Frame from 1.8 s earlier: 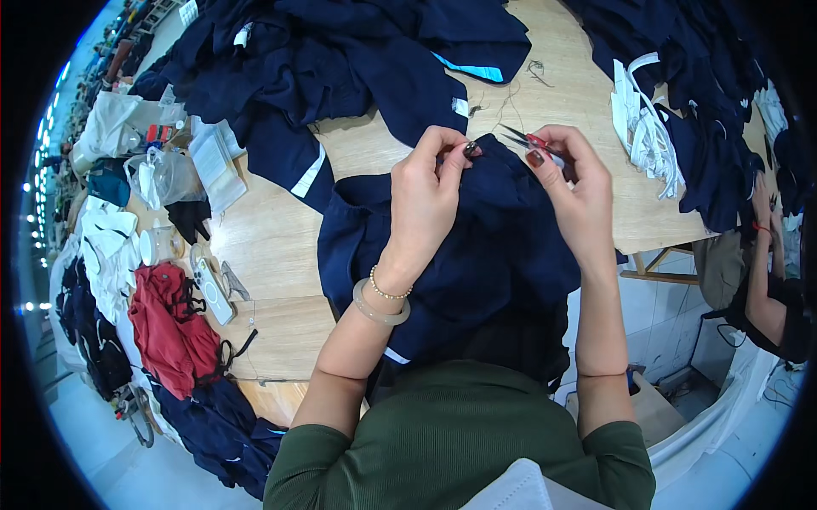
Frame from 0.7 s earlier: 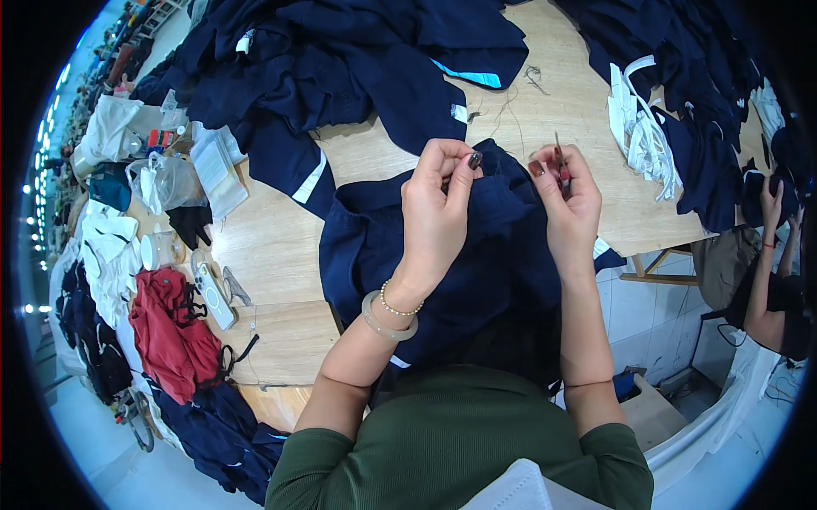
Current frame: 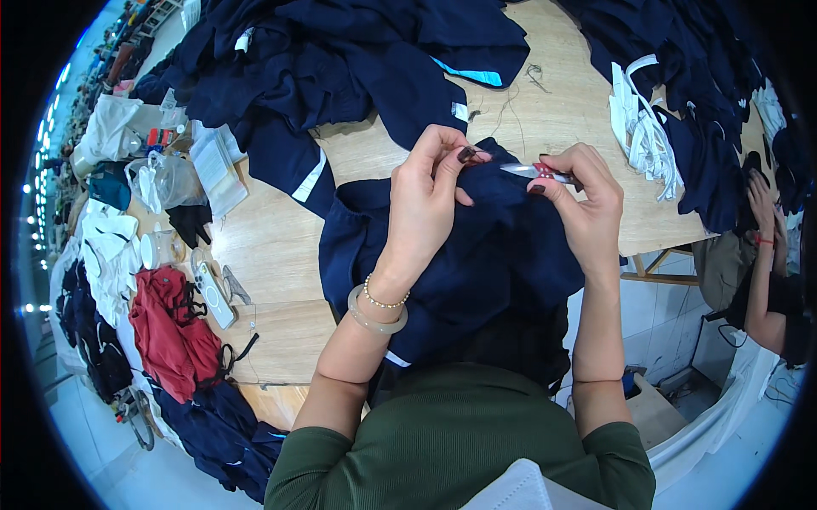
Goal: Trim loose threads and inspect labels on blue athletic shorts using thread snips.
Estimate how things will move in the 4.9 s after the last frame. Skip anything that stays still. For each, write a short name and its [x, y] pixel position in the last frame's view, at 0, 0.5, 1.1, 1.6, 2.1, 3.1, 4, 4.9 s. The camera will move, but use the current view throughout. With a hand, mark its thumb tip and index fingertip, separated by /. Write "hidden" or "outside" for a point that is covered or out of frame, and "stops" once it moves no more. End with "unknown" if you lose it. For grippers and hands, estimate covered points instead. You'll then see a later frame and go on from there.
red-handled thread snips: [541, 172] [528, 173] [523, 174] [525, 175] [525, 175] [524, 175] [525, 171] [524, 129]
right hand: [532, 183]/[548, 168] [518, 188]/[535, 165] [514, 193]/[531, 168] [516, 193]/[532, 169] [516, 194]/[530, 166] [515, 193]/[529, 166] [504, 185]/[506, 149] [506, 134]/[494, 138]

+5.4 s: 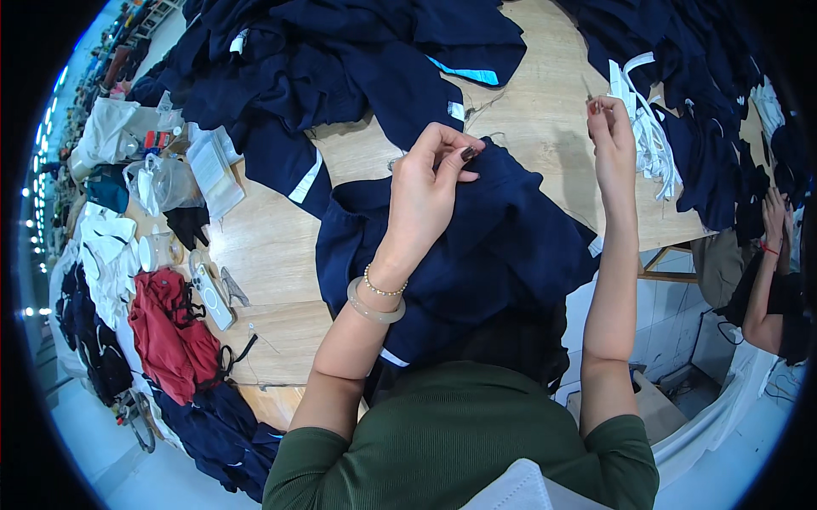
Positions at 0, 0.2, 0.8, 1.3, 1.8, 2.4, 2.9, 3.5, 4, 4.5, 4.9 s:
navy blue athletic shorts: [460, 251] [461, 250] [461, 251] [464, 251] [474, 262] [477, 264] [478, 264] [476, 262] stops
red-handled thread snips: [594, 105] [567, 149] [519, 154] [584, 147] [578, 159] [539, 167] [558, 137] [548, 169] [542, 167] [555, 178] [553, 187]
left hand: [463, 146]/[470, 148] [461, 144]/[470, 145] [464, 141]/[470, 143] [466, 143]/[471, 128] [516, 160]/[512, 155] [504, 161]/[502, 145] [510, 168]/[510, 159] [499, 159]/[502, 154] [499, 151]/[496, 150] [497, 181]/[500, 152] [498, 183]/[496, 147]
right hand: [585, 107]/[586, 110] [562, 153]/[572, 147] [522, 161]/[531, 147] [596, 143]/[569, 141] [587, 155]/[567, 156] [527, 171]/[523, 160] [543, 142]/[544, 147] [544, 179]/[551, 165] [539, 176]/[545, 165] [546, 187]/[557, 174] [543, 197]/[557, 178]

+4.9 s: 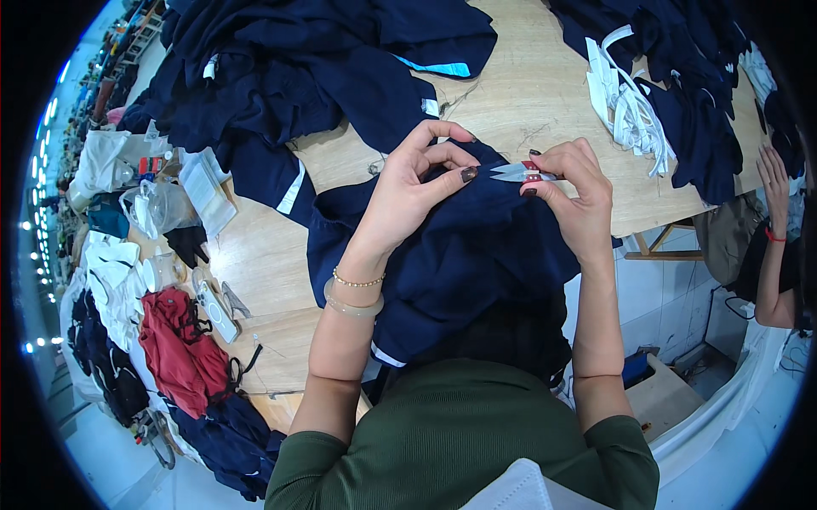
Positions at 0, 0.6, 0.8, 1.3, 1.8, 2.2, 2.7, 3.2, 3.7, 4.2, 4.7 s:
red-handled thread snips: [531, 173] [528, 175] [519, 176] [524, 168] [522, 168] [525, 167] [521, 172] [514, 168] [493, 168] [534, 118] [509, 154]
right hand: [522, 185]/[534, 164] [519, 188]/[532, 166] [511, 188]/[525, 165] [512, 181]/[529, 161] [512, 175]/[528, 157] [516, 176]/[536, 158] [507, 186]/[529, 164] [500, 182]/[520, 162] [480, 172]/[481, 147] [513, 131]/[513, 124] [500, 167]/[508, 139]

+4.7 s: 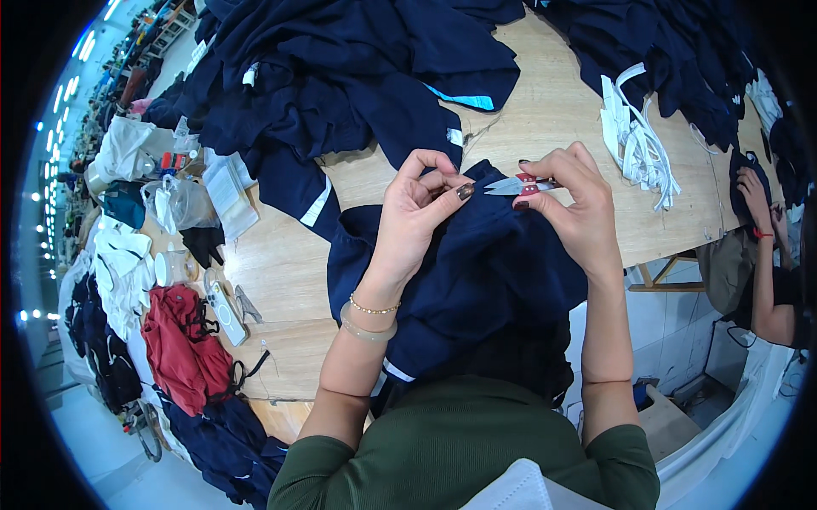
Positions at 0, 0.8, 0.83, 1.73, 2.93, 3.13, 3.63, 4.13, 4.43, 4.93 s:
navy blue athletic shorts: [463, 274] [463, 274] [463, 274] [462, 277] [459, 280] [454, 273] [446, 271] [446, 273] [445, 268] [450, 259]
red-handled thread snips: [527, 186] [526, 184] [526, 184] [509, 203] [520, 170] [544, 186] [527, 238] [505, 161] [522, 163] [594, 188]
left hand: [467, 190]/[452, 170] [468, 193]/[453, 169] [468, 193]/[453, 169] [472, 196]/[457, 172] [436, 222]/[435, 198] [388, 220]/[402, 202] [359, 244]/[387, 214] [410, 229]/[400, 205] [338, 230]/[318, 229] [276, 234]/[278, 226]
right hand: [519, 198]/[528, 173] [519, 196]/[527, 172] [519, 196]/[527, 172] [496, 198]/[496, 172] [506, 205]/[502, 194] [541, 217]/[531, 206] [528, 237]/[506, 212] [493, 175]/[516, 172] [512, 171]/[511, 174] [594, 163]/[590, 153]

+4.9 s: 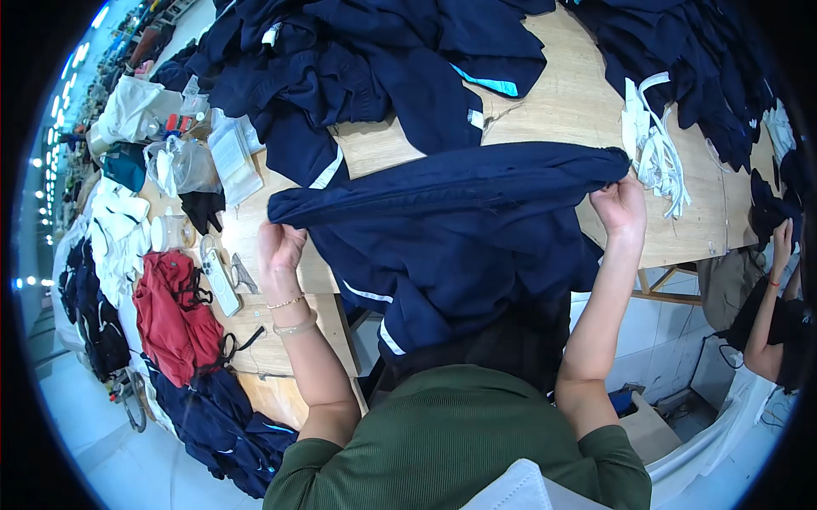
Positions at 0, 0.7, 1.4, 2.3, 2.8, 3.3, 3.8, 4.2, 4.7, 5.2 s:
red-handled thread snips: [605, 186] [567, 140] [538, 135] [533, 134] [535, 135] [538, 134] [537, 134] [532, 130] [525, 131] [529, 136]
left hand: [279, 204]/[282, 195] [387, 190]/[392, 172] [461, 180]/[460, 169] [456, 172]/[455, 165] [463, 199]/[457, 190] [440, 194]/[430, 182] [451, 203]/[446, 196] [444, 182]/[449, 181] [437, 166]/[443, 169] [472, 204]/[464, 182]
right hand: [608, 161]/[604, 152] [541, 146]/[532, 140] [516, 137]/[507, 134] [514, 137]/[505, 134] [513, 137]/[505, 133] [515, 137]/[506, 134] [515, 137]/[506, 133] [510, 135]/[502, 133] [523, 124]/[510, 129] [527, 133]/[514, 136]

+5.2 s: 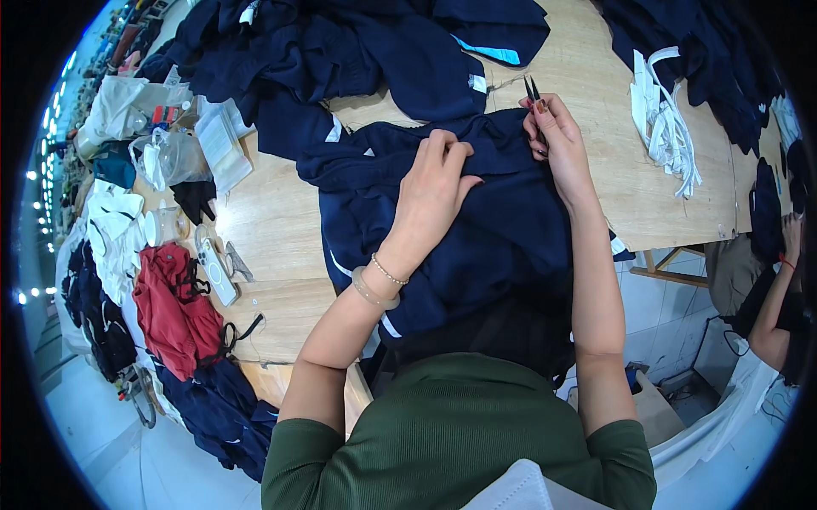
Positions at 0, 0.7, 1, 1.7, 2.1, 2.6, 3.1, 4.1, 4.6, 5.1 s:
red-handled thread snips: [537, 107] [534, 108] [519, 123] [500, 156] [498, 157] [497, 159] [522, 154] [508, 169] [548, 146] [508, 166]
left hand: [476, 179]/[468, 156] [461, 163]/[460, 158] [454, 151]/[453, 147] [458, 152]/[452, 149] [458, 154]/[453, 154] [457, 155]/[453, 154] [405, 129]/[413, 130] [459, 154]/[460, 153] [471, 175]/[471, 164] [446, 143]/[447, 146]
right hand: [536, 103]/[521, 107] [530, 104]/[516, 107] [516, 130]/[514, 115] [500, 161]/[511, 156] [497, 163]/[510, 156] [493, 165]/[507, 159] [522, 158]/[526, 156] [512, 173]/[514, 165] [546, 155]/[551, 148] [510, 170]/[516, 164]

